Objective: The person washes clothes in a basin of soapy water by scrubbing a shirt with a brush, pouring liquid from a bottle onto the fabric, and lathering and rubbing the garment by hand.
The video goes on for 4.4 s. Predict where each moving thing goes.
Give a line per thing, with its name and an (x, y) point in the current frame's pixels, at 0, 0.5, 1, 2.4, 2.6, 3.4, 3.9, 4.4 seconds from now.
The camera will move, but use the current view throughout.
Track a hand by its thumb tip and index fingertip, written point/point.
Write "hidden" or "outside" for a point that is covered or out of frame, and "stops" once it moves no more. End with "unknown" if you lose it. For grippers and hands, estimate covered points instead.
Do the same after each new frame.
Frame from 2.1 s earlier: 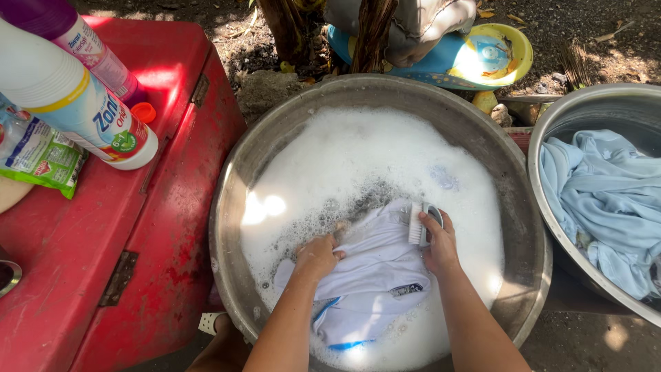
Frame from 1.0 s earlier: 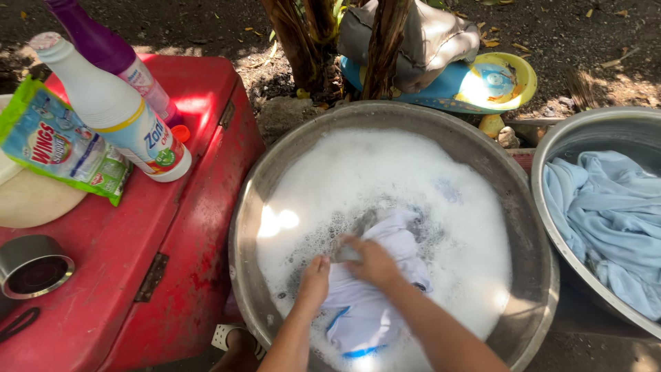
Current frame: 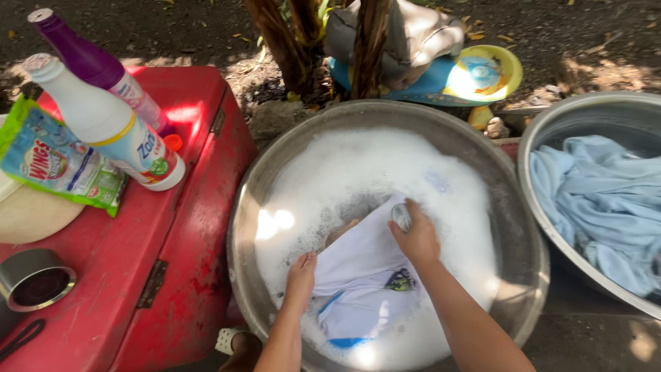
white shirt with blue trim: (364, 269) (370, 272) (376, 256) (363, 238) (370, 245) (378, 248) (364, 246) (378, 244)
small white scrub brush: (401, 216) (377, 318) (381, 227) (464, 224) (417, 212) (384, 227) (396, 216) (414, 266)
left hand: (312, 251)/(317, 249) (325, 224)/(316, 217) (326, 256)/(331, 263) (276, 209)/(292, 203) (313, 228)/(325, 231) (306, 240)/(308, 243) (292, 231)/(307, 231) (304, 240)/(312, 233)
right hand: (392, 228)/(405, 204) (381, 338)/(367, 302) (368, 244)/(383, 216) (468, 229)/(452, 207) (410, 210)/(422, 194) (368, 233)/(371, 211) (391, 227)/(402, 200) (412, 276)/(412, 263)

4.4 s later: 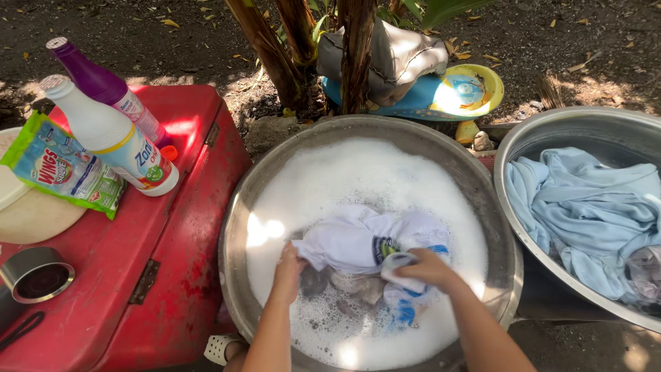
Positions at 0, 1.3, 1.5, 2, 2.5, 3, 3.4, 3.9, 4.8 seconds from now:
white shirt with blue trim: (364, 246) (363, 252) (380, 250) (355, 243) (353, 250) (366, 256) (368, 252) (372, 252) (367, 289)
small white scrub brush: (399, 267) (374, 231) (353, 224) (398, 233) (434, 223) (375, 235) (375, 238) (404, 265) (371, 250)
left hand: (293, 244)/(302, 237) (301, 241)/(311, 238) (304, 241)/(307, 242) (297, 227)/(305, 228) (275, 228)/(289, 225) (306, 243)/(326, 246) (307, 235)/(329, 238) (325, 248)/(324, 242) (351, 261)/(352, 247)
right hand: (396, 276)/(398, 265) (362, 240)/(367, 218) (343, 235)/(351, 217) (392, 232)/(399, 218) (431, 231)/(423, 205) (369, 245)/(374, 227) (369, 248)/(375, 227) (401, 271)/(407, 265) (390, 275)/(354, 246)

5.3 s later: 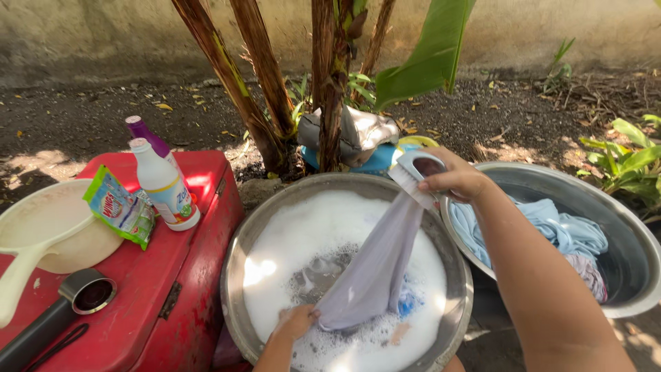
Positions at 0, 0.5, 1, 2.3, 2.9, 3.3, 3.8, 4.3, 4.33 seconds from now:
white shirt with blue trim: (374, 271) (357, 273) (364, 282) (355, 285) (350, 287) (348, 286) (367, 280) (343, 289) (345, 289)
small white scrub brush: (416, 174) (434, 216) (307, 275) (380, 267) (379, 268) (373, 261) (344, 265) (384, 267) (386, 269)
left hand: (319, 313)/(318, 312) (269, 272)/(272, 279) (279, 275)/(284, 276) (305, 294)/(294, 288) (298, 276)/(297, 277) (305, 277)/(300, 271) (304, 285)/(295, 272) (281, 279)/(282, 275) (284, 281)/(285, 277)
right hand: (426, 186)/(405, 162) (435, 217)/(430, 206) (306, 283)/(306, 262) (375, 265)/(382, 255) (375, 266)/(380, 256) (366, 265)/(374, 253) (339, 282)/(345, 262) (377, 270)/(387, 254) (378, 269)/(389, 255)

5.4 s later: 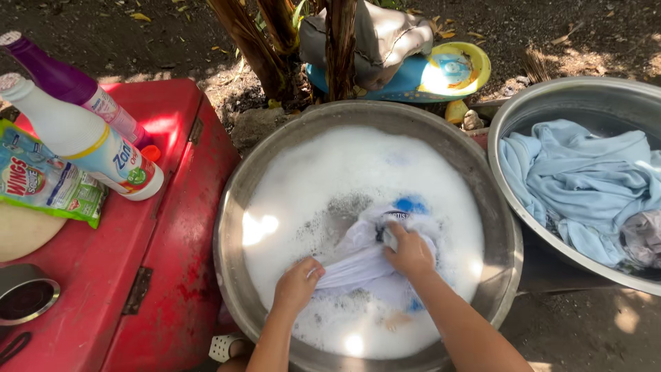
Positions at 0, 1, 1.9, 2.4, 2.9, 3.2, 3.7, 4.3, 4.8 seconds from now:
white shirt with blue trim: (374, 260) (372, 255) (408, 257) (385, 262) (379, 259) (378, 252) (374, 257) (374, 258) (372, 253)
small white scrub brush: (390, 234) (425, 215) stops
left hand: (320, 269)/(318, 269) (337, 296)/(336, 293) (329, 290)/(326, 278) (241, 253)/(252, 245) (325, 235)/(331, 230) (330, 229)/(339, 224) (305, 223)/(311, 220) (304, 220)/(313, 217) (296, 219)/(308, 217)
right hand: (388, 252)/(391, 226) (401, 263)/(404, 263) (481, 213)/(475, 182) (493, 227)/(486, 199) (338, 257)/(342, 237) (315, 240)/(322, 234) (308, 228)/(309, 222) (305, 232)/(311, 224) (303, 227)/(309, 216)

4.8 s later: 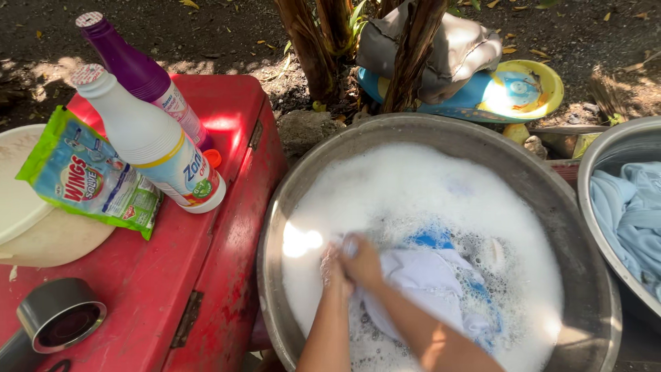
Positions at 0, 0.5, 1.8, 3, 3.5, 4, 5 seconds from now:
white shirt with blue trim: (418, 287) (418, 288) (414, 291) (415, 290) (422, 295) (421, 338) (422, 341)
left hand: (335, 238)/(347, 235) (352, 241)/(369, 242) (339, 242)/(344, 239) (363, 241)/(375, 248) (359, 263)/(345, 244) (366, 295)/(359, 269) (351, 274)/(371, 250)
right hand: (342, 247)/(349, 236) (360, 239)/(361, 232) (346, 267)/(353, 241) (371, 233)/(375, 232) (502, 283)/(500, 279) (475, 356)/(466, 335) outside

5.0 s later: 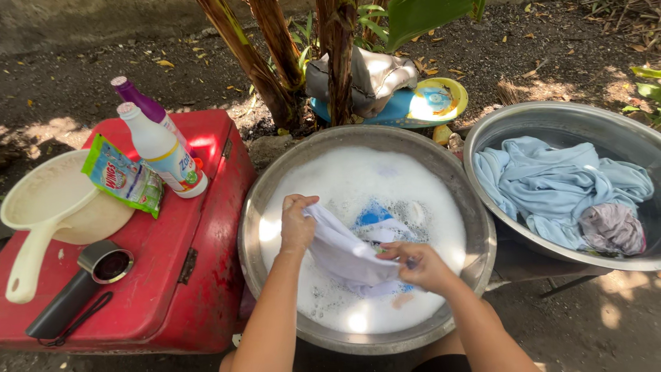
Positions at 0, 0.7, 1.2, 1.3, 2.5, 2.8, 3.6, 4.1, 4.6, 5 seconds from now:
white shirt with blue trim: (353, 253) (354, 259) (359, 256) (362, 250) (363, 233) (360, 234) (333, 234) (333, 257) (306, 262) (303, 243)
white Zonrox bleach bottle: (165, 155) (165, 155) (165, 155) (165, 155) (165, 155) (165, 155) (165, 155) (165, 155) (188, 151) (217, 128)
left hand: (306, 220)/(317, 203) (318, 211)/(323, 211) (316, 228)/(327, 232) (319, 229)/(327, 231) (323, 225)/(317, 209) (301, 225)/(311, 204) (313, 202)/(327, 182) (291, 213)/(318, 191) (281, 219)/(295, 209) (278, 232)/(288, 207)
right hand: (400, 270)/(402, 270) (363, 267)/(364, 263) (391, 244)/(385, 238) (397, 231)/(397, 226) (413, 220)/(396, 189) (410, 224)/(391, 191) (339, 291)/(325, 286) (293, 226)/(292, 194) (189, 188)/(207, 132) (201, 160)/(209, 121)

